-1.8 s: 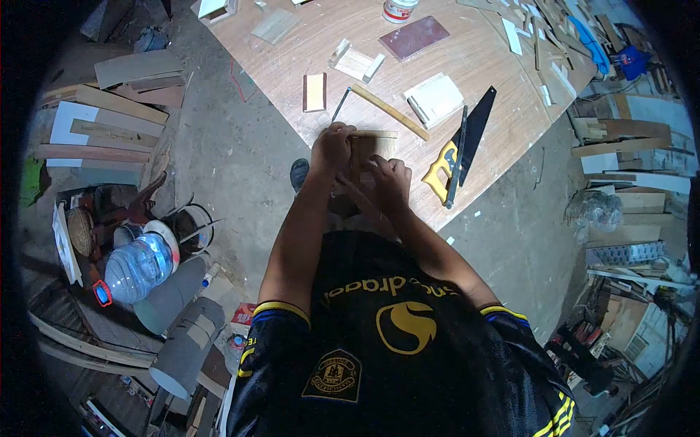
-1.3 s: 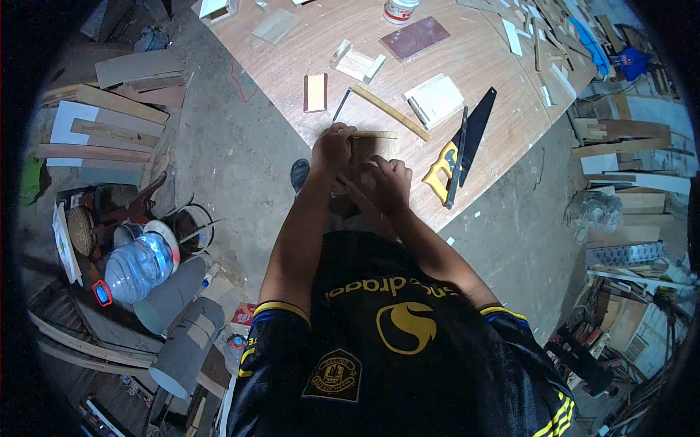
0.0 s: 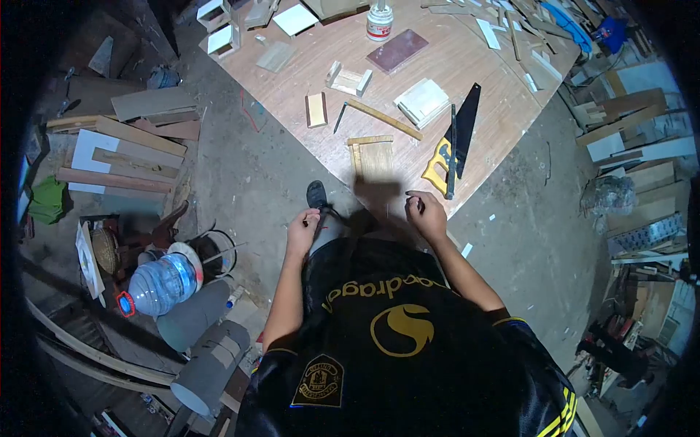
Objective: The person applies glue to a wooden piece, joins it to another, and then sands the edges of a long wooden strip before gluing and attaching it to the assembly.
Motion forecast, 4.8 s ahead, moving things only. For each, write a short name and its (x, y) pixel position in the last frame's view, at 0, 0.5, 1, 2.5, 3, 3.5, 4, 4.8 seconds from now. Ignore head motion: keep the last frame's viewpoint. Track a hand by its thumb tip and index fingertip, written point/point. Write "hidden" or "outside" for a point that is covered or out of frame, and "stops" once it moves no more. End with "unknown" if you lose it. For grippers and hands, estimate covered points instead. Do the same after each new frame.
left hand: (316, 217)/(317, 213) (323, 198)/(326, 195) (345, 165)/(347, 152) (348, 167)/(349, 148) (345, 173)/(343, 163) (341, 172)/(342, 168) (347, 158)/(347, 152) (350, 159)/(351, 152)
right hand: (413, 200)/(413, 193) (408, 217)/(404, 209) (389, 180)/(390, 165) (390, 181)/(390, 170) (389, 180)/(388, 170) (390, 180)/(391, 167) stops

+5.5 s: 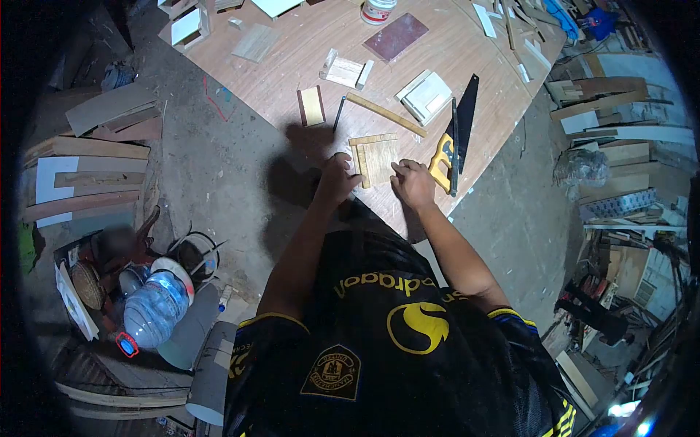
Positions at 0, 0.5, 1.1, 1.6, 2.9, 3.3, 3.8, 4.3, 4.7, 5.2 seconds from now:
left hand: (360, 177)/(349, 161) (368, 194)/(358, 167) (368, 189)/(354, 164) (315, 182)/(307, 175) (343, 159)/(344, 154) (348, 164)/(352, 155) (352, 167)/(352, 158) (346, 158)/(343, 153) (339, 152)/(337, 146) (325, 164)/(325, 160)
right hand: (395, 178)/(395, 165) (394, 178)/(395, 166) (394, 178)/(395, 166) (369, 173)/(367, 162) (364, 177)/(366, 163) (382, 170)/(383, 161) (397, 174)/(402, 162) (389, 171)/(394, 160) (396, 170)/(398, 159) (412, 189)/(415, 190)

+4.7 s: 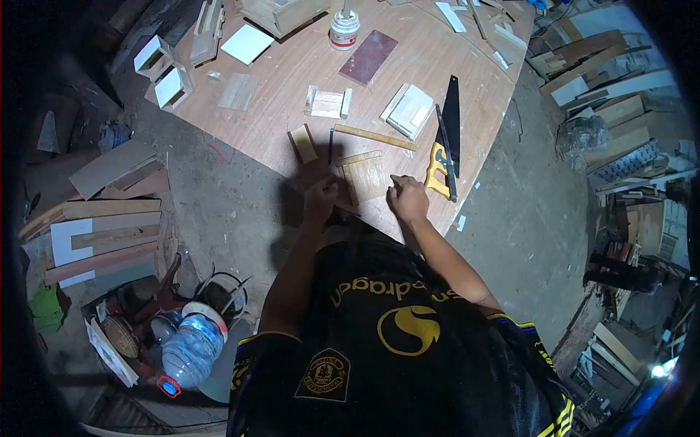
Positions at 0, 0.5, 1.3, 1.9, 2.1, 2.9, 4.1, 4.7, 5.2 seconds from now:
long wooden strip: (375, 137) (375, 137) (375, 137) (370, 135) (370, 136) (392, 200) (409, 209) (396, 221) (286, 282)
left hand: (337, 183)/(334, 177) (327, 196)/(327, 192) (333, 177)/(333, 160) (314, 207)/(308, 195) (298, 225)/(291, 212) (381, 213)/(381, 204) (392, 187)/(389, 175) (388, 212)/(389, 190) (243, 297)/(249, 253)
right hand: (393, 189)/(394, 178) (413, 204)/(416, 204) (403, 218)/(411, 219) (397, 147)/(397, 136) (398, 144)/(399, 138) (400, 227)/(409, 225) (426, 244)/(435, 237) (424, 246)/(431, 241) (306, 181)/(306, 160)

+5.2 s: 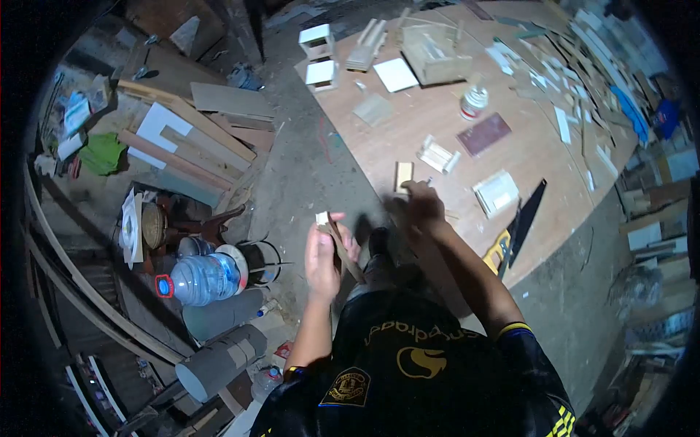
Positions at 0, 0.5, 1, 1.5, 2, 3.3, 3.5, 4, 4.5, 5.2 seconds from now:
long wooden strip: (345, 253) (278, 189) (305, 152) (368, 155) (365, 192) (315, 270) (316, 268) (321, 265) (322, 263) (299, 218)
sandpaper-wrapped wooden block: (405, 177) (404, 172) (405, 154) (409, 122) (438, 125) (319, 254) (323, 270) (340, 228) (329, 233) (345, 145)
left hand: (318, 233)/(338, 212) (259, 158)/(280, 158) (287, 115)/(312, 125) (361, 118)/(378, 150) (378, 196)/(380, 182) (308, 275)/(318, 262) (316, 273)/(324, 257) (315, 282)/(320, 269) (308, 262)/(328, 256) (274, 181)/(298, 196)
right hand: (394, 204)/(402, 188) (397, 171)/(406, 162) (413, 140)/(420, 139) (390, 145)/(422, 99) (407, 162)/(421, 149) (332, 283)/(302, 249) (333, 293)/(298, 250) (338, 247)/(312, 195) (337, 268)/(308, 216) (345, 174)/(336, 139)

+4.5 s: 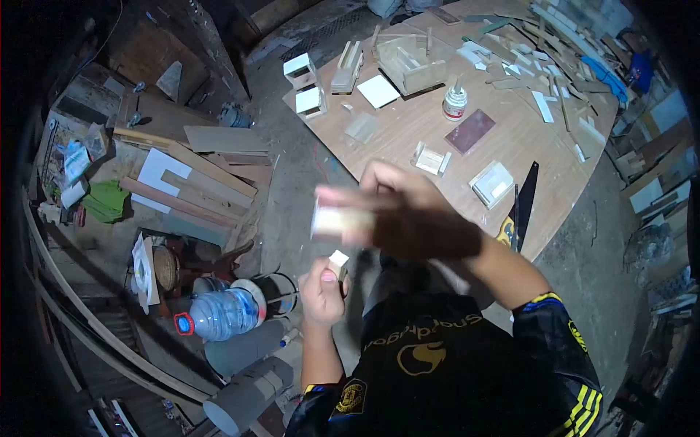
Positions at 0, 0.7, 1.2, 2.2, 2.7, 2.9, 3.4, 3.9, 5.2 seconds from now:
long wooden strip: (339, 268) (309, 226) (304, 181) (347, 155) (341, 166) (313, 136) (366, 186) (402, 236) (367, 302)
sandpaper-wrapped wooden block: (345, 220) (345, 156) (322, 155) (367, 110) (354, 78) (341, 146) (360, 83) (414, 109) (354, 229)
left hand: (327, 264)/(344, 260) (285, 199)/(309, 210) (294, 140)/(307, 135) (334, 127)/(351, 123) (331, 153)/(350, 145) (291, 131)/(318, 123) (332, 167)/(360, 152) (362, 195)/(386, 181) (313, 246)/(341, 245)
right hand: (356, 251)/(325, 207) (349, 182)/(336, 152) (321, 176)/(307, 153) (350, 127)/(375, 86) (341, 103)/(351, 63) (336, 168)/(333, 127) (355, 119)/(350, 79) (405, 133)/(410, 91) (366, 240)/(344, 204)

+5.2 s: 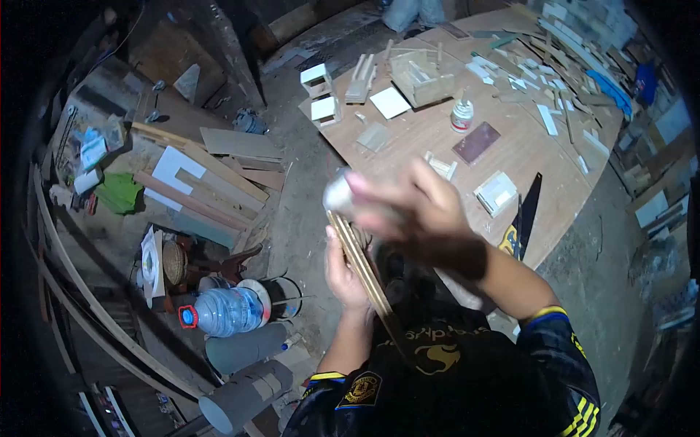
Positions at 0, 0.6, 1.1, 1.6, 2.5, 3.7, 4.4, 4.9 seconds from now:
long wooden strip: (370, 284) (348, 274) (329, 270) (322, 246) (310, 220) (322, 230) (312, 227) (306, 226)
sandpaper-wrapped wooden block: (361, 201) (355, 304) (317, 239) (282, 230) (286, 256) (310, 229) (302, 281) (294, 276)
left hand: (323, 230)/(349, 230) (311, 221)/(336, 237) (300, 204)/(319, 221) (311, 179)/(323, 191) (284, 160)/(300, 173) (307, 160)/(318, 177) (293, 162)/(305, 178) (289, 164)/(300, 180)
right hand: (370, 212)/(354, 179) (373, 306)/(351, 297) (326, 268)/(293, 251) (290, 246)/(265, 227) (300, 279)/(279, 238) (339, 253)/(289, 244) (325, 280)/(290, 280) (319, 283)/(279, 283)

